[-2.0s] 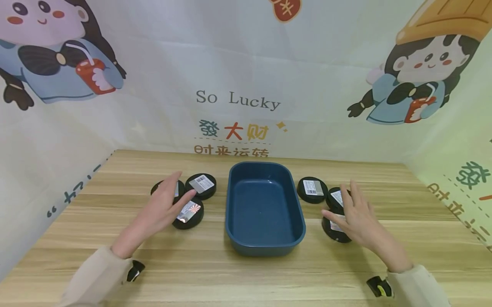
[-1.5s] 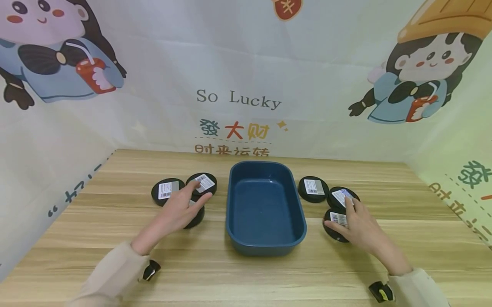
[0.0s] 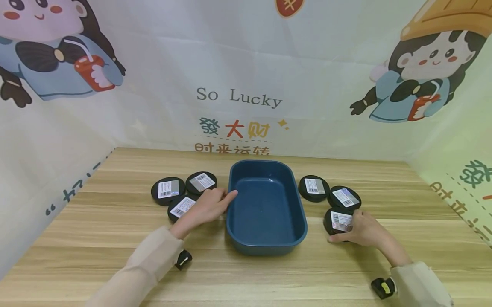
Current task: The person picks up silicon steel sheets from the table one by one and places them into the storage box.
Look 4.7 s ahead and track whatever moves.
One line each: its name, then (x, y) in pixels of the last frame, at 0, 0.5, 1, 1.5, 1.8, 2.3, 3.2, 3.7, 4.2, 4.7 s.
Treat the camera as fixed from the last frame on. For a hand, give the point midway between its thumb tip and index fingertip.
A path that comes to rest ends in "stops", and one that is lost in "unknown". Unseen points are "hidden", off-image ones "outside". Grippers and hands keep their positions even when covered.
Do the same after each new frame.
black round disc with white label: (339, 223) (339, 223) (340, 222) (338, 214) (335, 208) (329, 203) (297, 188) (281, 177) (269, 176) (262, 180)
right hand: (330, 224) (331, 223) (332, 223) (329, 214) (325, 205) (318, 200) (287, 187) (273, 177) (262, 176) (256, 178)

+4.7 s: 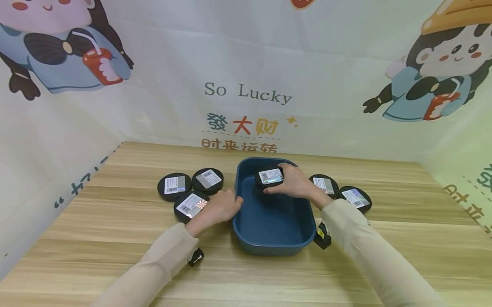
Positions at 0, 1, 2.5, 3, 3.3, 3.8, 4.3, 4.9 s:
black round disc with white label: (270, 178) (268, 188) stops
right hand: (263, 177) (262, 186) (269, 189) (272, 178) (280, 173) (304, 170) (325, 173) (346, 181)

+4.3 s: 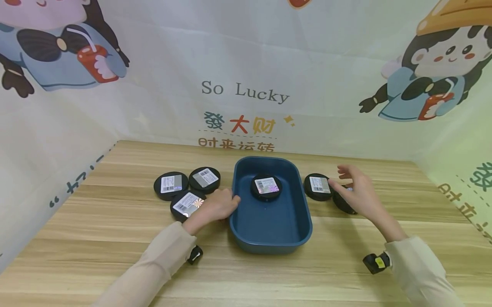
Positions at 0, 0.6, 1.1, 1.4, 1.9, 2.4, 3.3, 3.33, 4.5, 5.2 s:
black round disc with white label: (343, 201) (343, 201) (343, 201) (343, 201) (349, 199) (349, 198) (349, 199) (349, 199) (353, 188) (344, 183)
right hand: (321, 172) (342, 180) (342, 189) (342, 194) (339, 203) (338, 203) (339, 201) (339, 201) (342, 186) (333, 180)

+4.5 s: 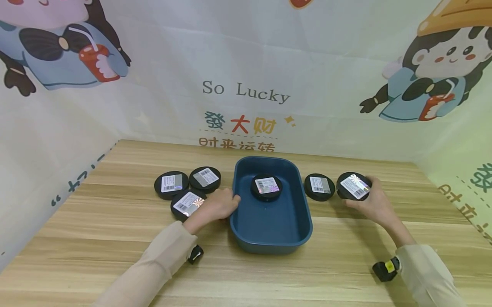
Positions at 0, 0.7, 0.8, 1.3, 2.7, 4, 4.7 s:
black round disc with white label: (354, 187) (345, 182) (343, 182) (334, 179) (297, 173) (276, 175) (271, 180)
right hand: (343, 186) (333, 180) (332, 180) (323, 177) (287, 172) (269, 174) (266, 177)

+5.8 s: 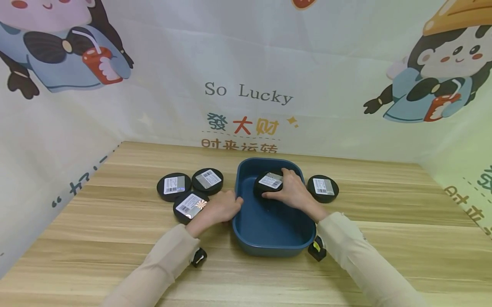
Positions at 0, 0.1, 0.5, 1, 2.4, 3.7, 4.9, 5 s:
right hand: (265, 179) (265, 179) (264, 182) (265, 183) (274, 176) (303, 165) (315, 177) (316, 179)

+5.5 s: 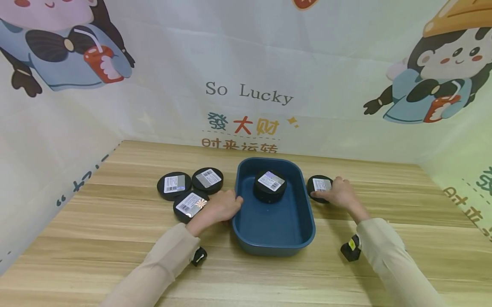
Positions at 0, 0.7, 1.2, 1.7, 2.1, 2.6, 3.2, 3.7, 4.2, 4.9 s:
black round disc with white label: (321, 188) (320, 187) (320, 187) (321, 188) (323, 188) (321, 184) (321, 175) (316, 170) (308, 168) (292, 167)
right hand: (313, 187) (310, 190) (311, 188) (313, 188) (314, 189) (313, 183) (313, 174) (307, 169) (298, 167) (284, 167)

